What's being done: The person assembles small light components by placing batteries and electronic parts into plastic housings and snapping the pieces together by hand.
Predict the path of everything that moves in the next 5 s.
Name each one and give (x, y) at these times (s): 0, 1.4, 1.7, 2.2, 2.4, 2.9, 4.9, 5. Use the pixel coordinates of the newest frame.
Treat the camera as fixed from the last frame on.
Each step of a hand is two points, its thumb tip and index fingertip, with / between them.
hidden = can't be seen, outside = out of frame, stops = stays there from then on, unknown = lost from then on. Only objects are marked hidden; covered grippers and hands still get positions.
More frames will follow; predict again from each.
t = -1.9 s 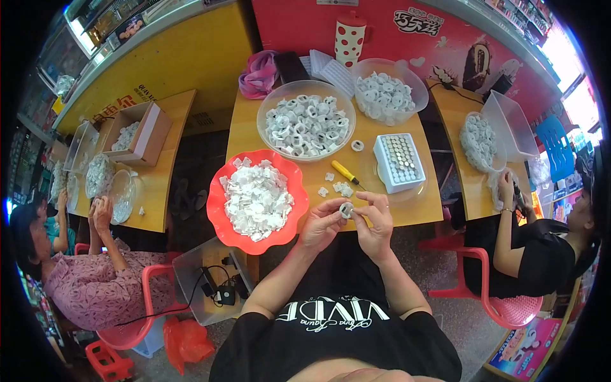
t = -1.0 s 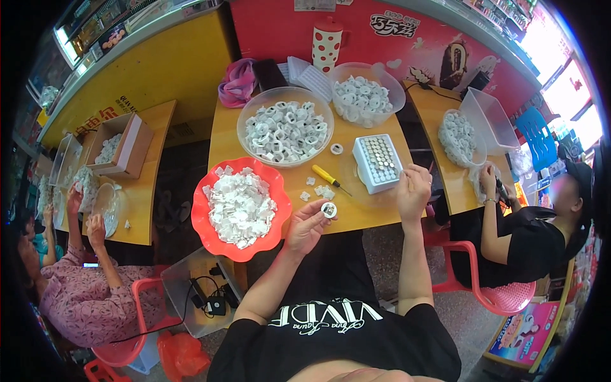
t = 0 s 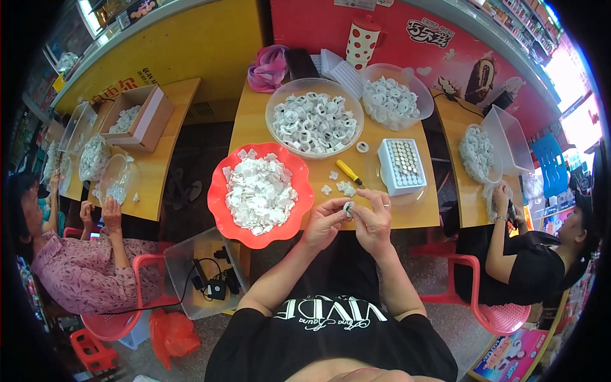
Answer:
round white plastic light housing: (348, 209) (349, 212) (337, 229) (322, 242) (326, 241) (336, 245) stops
left hand: (343, 211)/(348, 199) (342, 213)/(351, 202) (327, 228)/(337, 217) (309, 239)/(321, 232) (316, 239)/(327, 232) (327, 245)/(336, 235) stops
right hand: (355, 212)/(355, 207) (352, 211)/(355, 210) (353, 206)/(354, 204) (341, 232)/(339, 219) (354, 238)/(346, 228) (345, 247)/(345, 242) (342, 246)/(346, 232) (345, 244)/(349, 230)

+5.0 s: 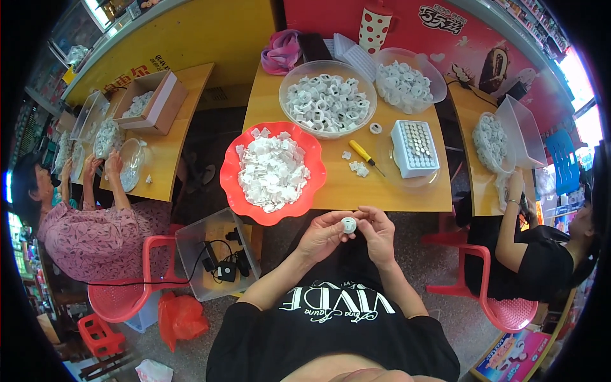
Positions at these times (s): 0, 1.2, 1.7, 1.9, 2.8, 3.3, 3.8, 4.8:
round white plastic light housing: (348, 225) (346, 227) (348, 225) (348, 226) (358, 232) (373, 129) hidden hidden
left hand: (341, 224)/(350, 214) (348, 227)/(352, 217) (345, 230)/(344, 224) (344, 231)/(342, 229) (354, 240)/(354, 224) (355, 240)/(358, 228) (359, 241)/(361, 230) (362, 219)/(370, 198)
right hand: (356, 224)/(361, 210) (351, 231)/(357, 219) (352, 230)/(356, 228) (354, 232)/(357, 230) (368, 227)/(368, 225) (377, 130)/(376, 122) (361, 108)/(355, 104) (377, 204)/(370, 206)

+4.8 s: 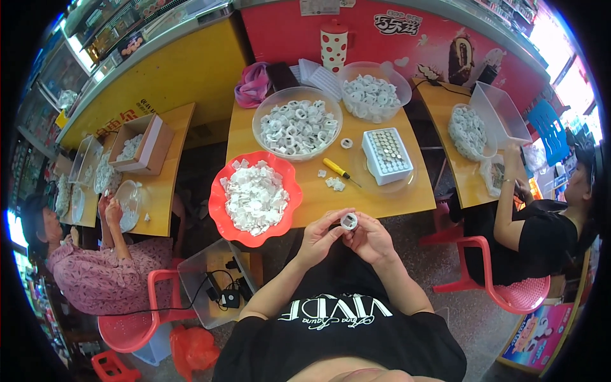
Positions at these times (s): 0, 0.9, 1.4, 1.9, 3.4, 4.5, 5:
round white plastic light housing: (348, 222) (332, 219) (333, 219) (335, 226) (334, 201) (335, 231) (328, 239)
left hand: (344, 230)/(348, 209) (331, 227)/(332, 206) (323, 217)/(334, 207) (326, 225)/(336, 214) (324, 199)/(334, 190) (328, 227)/(338, 222) (318, 237)/(331, 231)
right hand: (357, 214)/(350, 217) (392, 161)/(395, 160) (360, 206)/(361, 203) (338, 230)/(339, 224) (382, 164)/(384, 162) (338, 231)/(340, 229) (340, 213)/(340, 210)

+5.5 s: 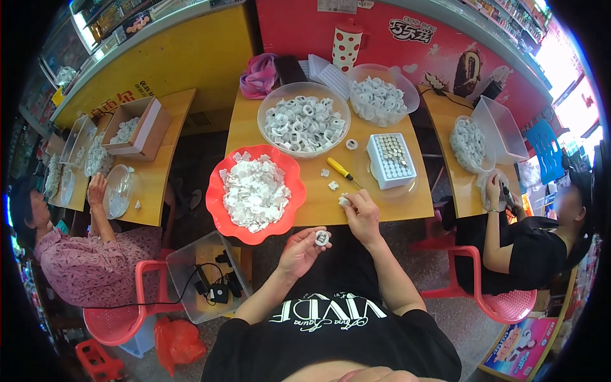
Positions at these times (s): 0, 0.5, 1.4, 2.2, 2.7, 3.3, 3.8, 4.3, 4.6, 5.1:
round white plastic light housing: (322, 238) (331, 232) (333, 228) (336, 237) (336, 235) stops
small white plastic cover: hidden (353, 206) hidden (336, 237) (337, 235) hidden hidden hidden hidden hidden
left hand: (312, 233)/(324, 227) (322, 225)/(334, 221) (322, 217)/(336, 218) (329, 222)/(343, 230) (327, 225)/(340, 226) (330, 229)/(341, 220) (331, 230)/(342, 219) (333, 231)/(339, 217) (335, 234)/(340, 219) (336, 236)/(340, 218)
right hand: (348, 203)/(347, 200) (358, 206)/(357, 203) (354, 225)/(357, 224) (343, 243)/(342, 241) (337, 239)/(341, 226) (338, 237)/(339, 221) (343, 233)/(340, 226) (342, 233)/(344, 222) (341, 234)/(341, 227) (340, 233)/(343, 229)

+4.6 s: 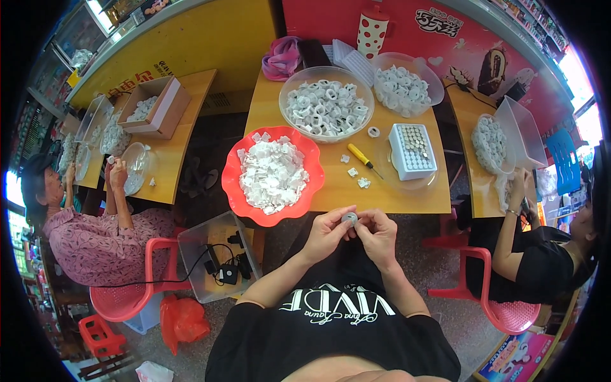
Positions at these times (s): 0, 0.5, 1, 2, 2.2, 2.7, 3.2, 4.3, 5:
round white plastic light housing: (349, 220) (350, 221) (353, 220) (350, 218) (352, 223) (392, 115) hidden hidden hidden
left hand: (350, 222)/(357, 207) (351, 224)/(357, 206) (352, 224)/(350, 195) (346, 226)/(352, 208) (348, 230)/(354, 209) (360, 246)/(365, 237) (362, 246)/(365, 238) (333, 217)/(347, 208) (331, 219)/(344, 211)
right hand: (356, 223)/(357, 215) (355, 221)/(359, 218) (358, 222)/(361, 214) (356, 223)/(357, 220) (358, 226)/(359, 224) (393, 117)/(395, 109) (360, 119)/(355, 118) (375, 198)/(376, 197) (425, 158)/(426, 153)

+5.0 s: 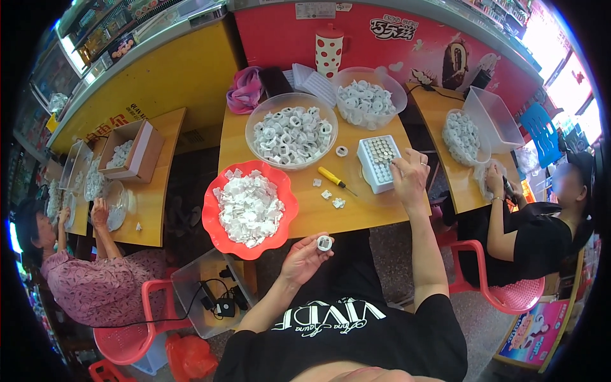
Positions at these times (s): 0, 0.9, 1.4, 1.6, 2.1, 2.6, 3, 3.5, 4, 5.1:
right hand: (397, 167)/(398, 163) (388, 176)/(388, 172) (340, 241)/(340, 238) (338, 242)/(337, 239) (388, 182)/(387, 177) (385, 167)/(383, 165) (383, 166)/(382, 164) (340, 245)/(340, 240) (339, 251)/(337, 245) (342, 233)/(341, 229)

